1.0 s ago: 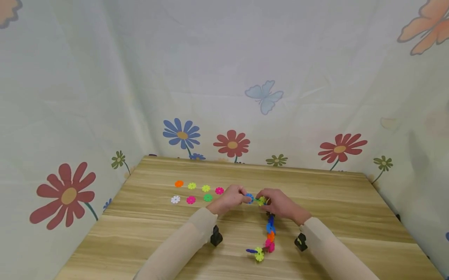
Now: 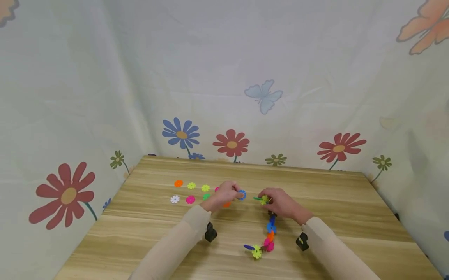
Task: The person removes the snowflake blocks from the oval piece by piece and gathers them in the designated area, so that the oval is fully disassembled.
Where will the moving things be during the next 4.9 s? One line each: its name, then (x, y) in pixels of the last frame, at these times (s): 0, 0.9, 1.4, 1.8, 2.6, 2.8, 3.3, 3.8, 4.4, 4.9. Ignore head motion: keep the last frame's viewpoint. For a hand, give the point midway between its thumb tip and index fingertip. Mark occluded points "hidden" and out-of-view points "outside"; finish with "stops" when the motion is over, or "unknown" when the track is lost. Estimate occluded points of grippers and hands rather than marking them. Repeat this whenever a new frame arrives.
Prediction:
blue snowflake block: (241, 194) (221, 189) (210, 205) (204, 210) stops
yellow snowflake block: (265, 200) (266, 201) (265, 202) (264, 201) (264, 201) (264, 201) (264, 201) (262, 202) (258, 200) (255, 200)
left hand: (237, 192) (218, 187) (207, 204) (200, 209) (200, 209) (204, 206) (232, 199) (248, 199) stops

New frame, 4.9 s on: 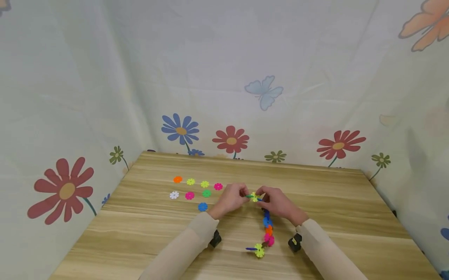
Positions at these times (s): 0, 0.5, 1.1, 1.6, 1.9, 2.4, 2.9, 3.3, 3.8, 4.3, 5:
dark green snowflake block: (249, 197) (249, 197) (248, 195) (242, 194) (235, 192) (223, 186) (218, 197) (218, 205) stops
left hand: (244, 196) (247, 197) (245, 195) (240, 194) (234, 192) (222, 186) (215, 196) (215, 205) (214, 207) (213, 205) (214, 200)

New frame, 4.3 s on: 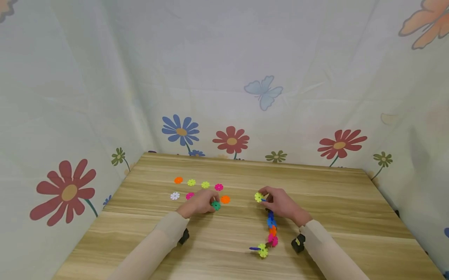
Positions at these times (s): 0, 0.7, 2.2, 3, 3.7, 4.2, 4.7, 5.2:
yellow snowflake block: (258, 197) (258, 197) (253, 199) (248, 197) (246, 199) (245, 200) (243, 198) (239, 195)
blue snowflake block: (264, 200) (264, 200) (259, 200) (255, 201) (253, 201) (252, 200) stops
left hand: (213, 206) (214, 201) (246, 196) (241, 196) (243, 197) (242, 197) (239, 195) (235, 193)

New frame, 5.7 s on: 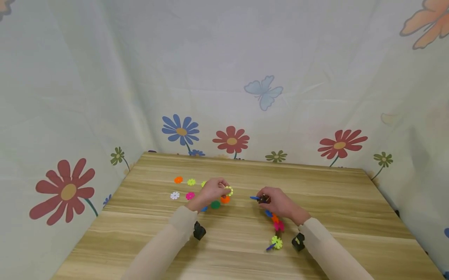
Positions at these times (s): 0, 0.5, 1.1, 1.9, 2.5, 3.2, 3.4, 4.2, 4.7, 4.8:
yellow snowflake block: (229, 191) (226, 197) (235, 199) (236, 193) (237, 193) (237, 192) hidden hidden hidden hidden
left hand: (226, 189) (223, 196) (231, 198) (233, 192) (233, 193) (233, 190) (237, 194) (245, 198) stops

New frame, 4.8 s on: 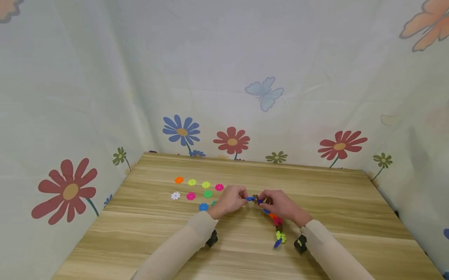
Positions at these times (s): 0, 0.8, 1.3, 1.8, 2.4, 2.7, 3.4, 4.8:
blue snowflake block: (250, 198) (251, 199) (248, 195) (241, 193) (229, 201) (230, 209) (236, 210) (238, 209)
left hand: (243, 199) (247, 199) (245, 196) (239, 194) (228, 200) (228, 209) (234, 211) (246, 196)

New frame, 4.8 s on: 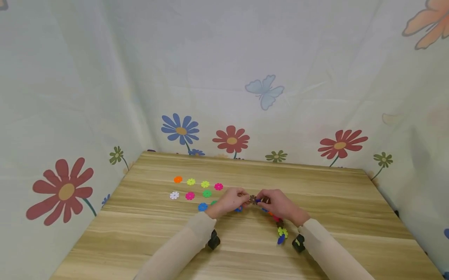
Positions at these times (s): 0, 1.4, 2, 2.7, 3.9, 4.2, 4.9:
brown snowflake block: (253, 200) (250, 202) (249, 203) (246, 202) (229, 210) (228, 217) (227, 215)
multicolored chain of snowflake blocks: (276, 217) (270, 205) stops
left hand: (246, 195) (247, 200) (246, 200) (243, 200) (225, 210) (224, 216) (223, 215)

